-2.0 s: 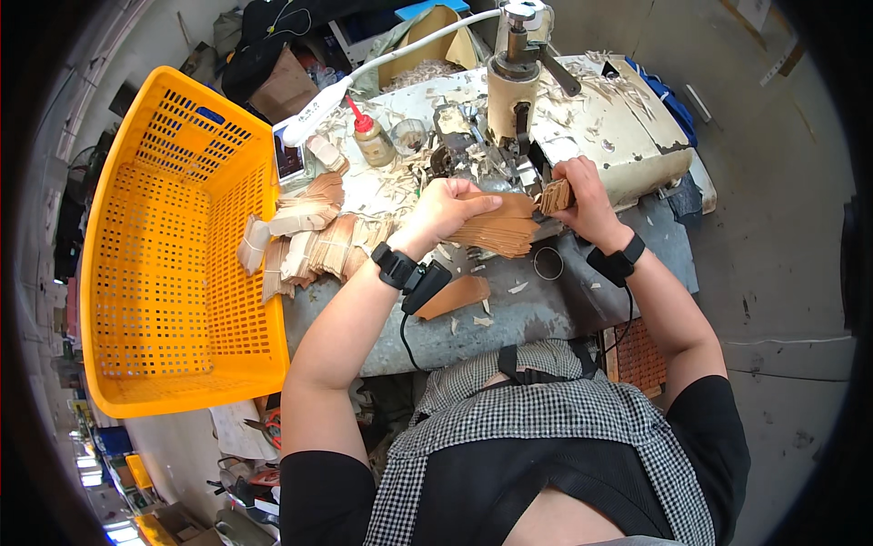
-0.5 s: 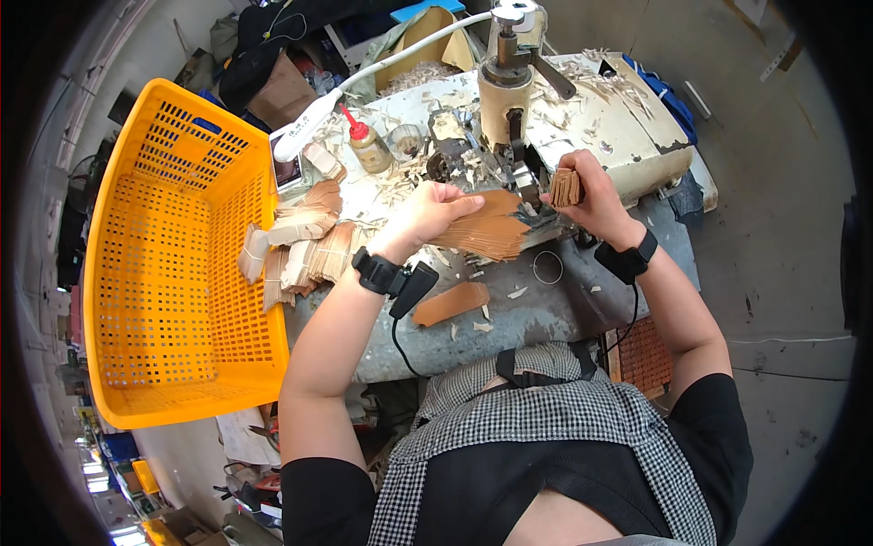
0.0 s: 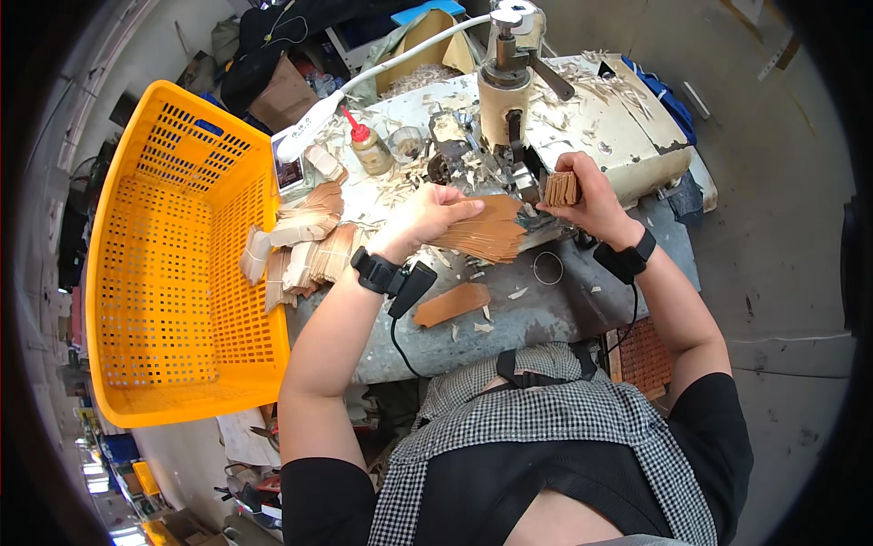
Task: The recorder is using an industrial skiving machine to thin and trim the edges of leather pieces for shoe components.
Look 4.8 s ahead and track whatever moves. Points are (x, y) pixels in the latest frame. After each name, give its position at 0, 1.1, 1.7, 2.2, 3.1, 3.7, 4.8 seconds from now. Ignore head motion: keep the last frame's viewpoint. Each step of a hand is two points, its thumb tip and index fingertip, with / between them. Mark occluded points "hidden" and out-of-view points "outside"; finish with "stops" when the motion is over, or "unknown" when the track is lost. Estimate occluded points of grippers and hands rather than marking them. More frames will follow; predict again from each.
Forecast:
stack of tan leather pieces: (561, 190) (559, 188) (561, 183) (561, 186) (559, 188) (559, 187) (613, 209)
left hand: (484, 208)/(472, 217) (480, 206)/(467, 214) (486, 206)/(470, 218) (485, 210)/(470, 217) (484, 208)/(472, 219) (488, 198)/(474, 210) (558, 259)/(558, 242)
right hand: (555, 210)/(559, 173) (556, 209)/(559, 171) (559, 202)/(562, 163) (556, 206)/(562, 167) (559, 206)/(562, 171) (555, 207)/(561, 169) (623, 200)/(592, 171)

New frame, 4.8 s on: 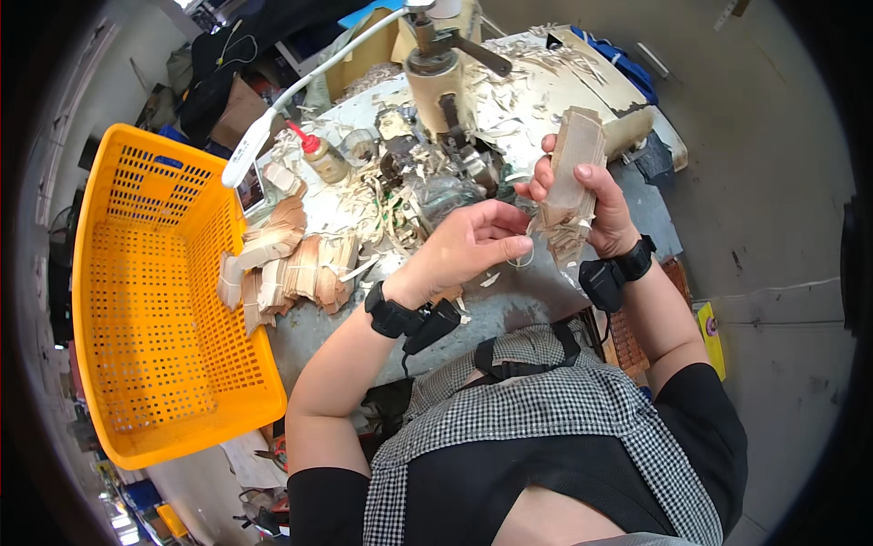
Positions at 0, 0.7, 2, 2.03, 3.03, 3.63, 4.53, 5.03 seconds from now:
stack of tan leather pieces: (572, 180) (614, 229) (586, 259) (586, 258) (592, 233) (583, 266) (552, 254) (536, 259)
left hand: (522, 241)/(521, 223) (576, 275)/(572, 260) (545, 295)/(543, 288) (541, 292)/(540, 287) (571, 304)/(575, 249) (562, 285)/(573, 252) unknown
right hand: (580, 169)/(545, 144) (621, 209)/(596, 186) (603, 227)/(574, 213) (603, 224)/(574, 212) (593, 219)/(582, 215) (584, 264)/(592, 239) (562, 270)/(566, 252) (548, 277)/(553, 257)

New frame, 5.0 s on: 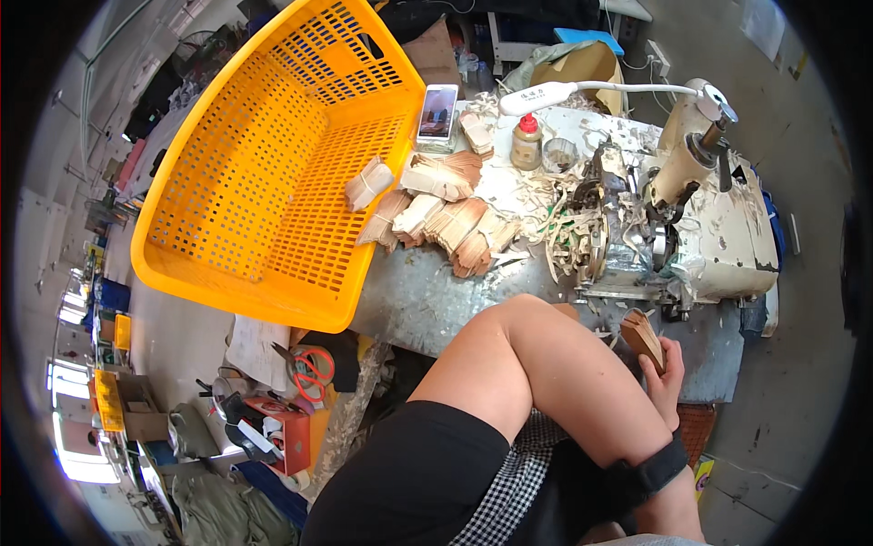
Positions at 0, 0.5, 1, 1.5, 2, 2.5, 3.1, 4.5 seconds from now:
stack of tan leather pieces: (642, 339) (640, 340) (638, 342) (636, 342) (640, 344) (634, 364) (648, 332) hidden
left hand: outside outside outside outside (544, 173)/(554, 160) (552, 178)/(554, 172) (623, 324)/(625, 310) (607, 245)/(602, 254)
right hand: (643, 358)/(655, 344) (639, 361)/(651, 348) (638, 362)/(650, 348) (637, 361)/(649, 347) (638, 366)/(654, 349) (633, 386)/(650, 368) (653, 349)/(661, 320) (684, 254)/(689, 236)

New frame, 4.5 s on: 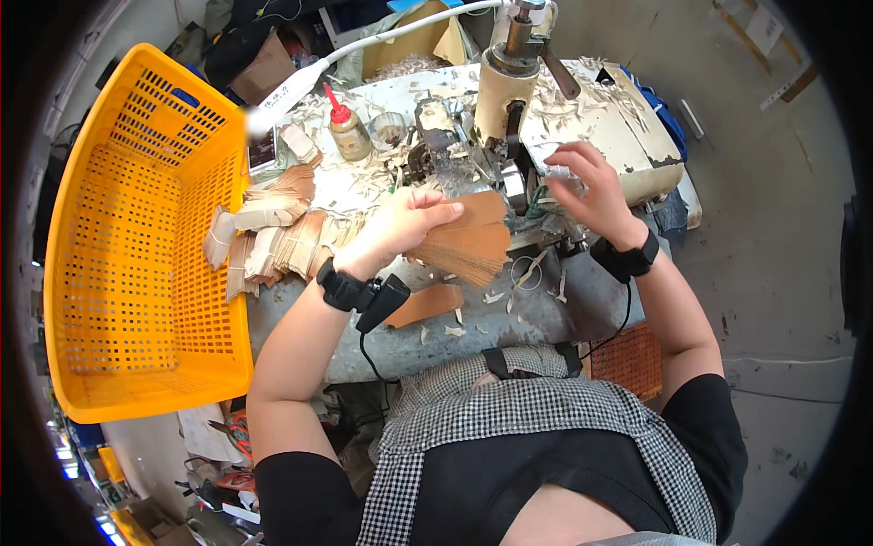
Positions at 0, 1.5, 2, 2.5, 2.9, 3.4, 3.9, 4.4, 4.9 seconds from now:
stack of tan leather pieces: hidden (554, 202) (568, 198) (569, 194) (558, 195) (569, 190) (565, 189) (555, 192) (567, 189)
left hand: (455, 209)/(455, 220) (469, 204)/(461, 217) (459, 210)/(460, 215) (460, 211)/(453, 224) (452, 195)/(449, 213) (464, 203)/(457, 216) (457, 196)/(449, 208) (476, 202)/(462, 211) (465, 201)/(459, 212)
right hand: (554, 185)/(552, 164) (548, 199)/(552, 184) (550, 196)/(557, 180) (550, 195)/(553, 175) (536, 203)/(548, 183) (545, 205)/(558, 174) (540, 210)/(552, 176) (535, 205)/(546, 174) (540, 202)/(551, 179)

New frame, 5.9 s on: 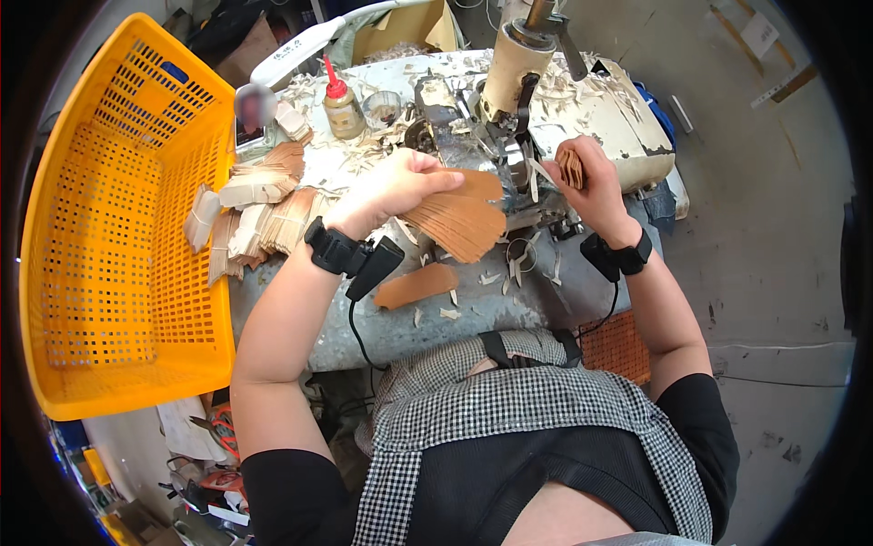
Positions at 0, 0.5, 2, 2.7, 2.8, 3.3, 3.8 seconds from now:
fanned bunch of brown leather pieces: (462, 214) (470, 214) (472, 204) (491, 209) stops
stack of tan leather pieces: (570, 168) (558, 169) (562, 166) (544, 174) (548, 171) (547, 173) (540, 172)
left hand: (459, 180)/(448, 193) (473, 182)/(460, 191) (473, 177)/(460, 183) (492, 179)/(471, 192) (483, 182)/(464, 195) (485, 185)/(469, 195) (490, 187)/(474, 195)
right hand: (550, 169)/(563, 155) (535, 189)/(548, 155) (538, 184)/(555, 146) (531, 191)/(537, 152) (539, 193)/(547, 154) stops

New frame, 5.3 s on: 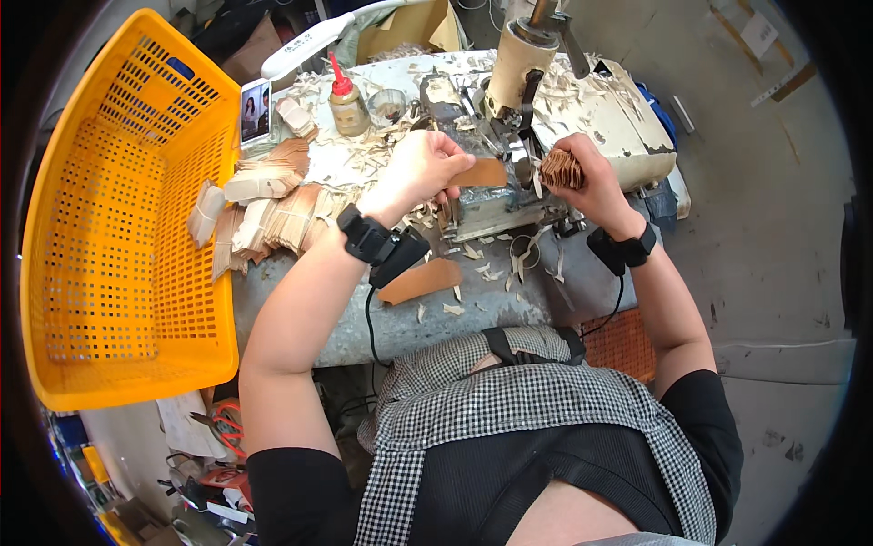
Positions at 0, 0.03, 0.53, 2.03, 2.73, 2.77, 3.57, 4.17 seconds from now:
stack of tan leather pieces: (562, 169) (560, 169) (604, 178) (581, 323) (473, 302) (462, 306) (381, 342) (391, 338)
left hand: (475, 162)/(463, 168) (477, 159)/(463, 165) (511, 197)/(503, 200) (578, 313)/(587, 293) (465, 297)/(471, 262) (452, 300)/(457, 262) (367, 346)/(370, 317) (379, 338)/(380, 311)
right hand: (555, 186)/(558, 149) (553, 188)/(557, 151) (586, 183)/(589, 148) (579, 283)/(551, 262) (547, 64)/(534, 57) (554, 58)/(539, 52) (497, 52)/(483, 45) (564, 76)/(559, 67)

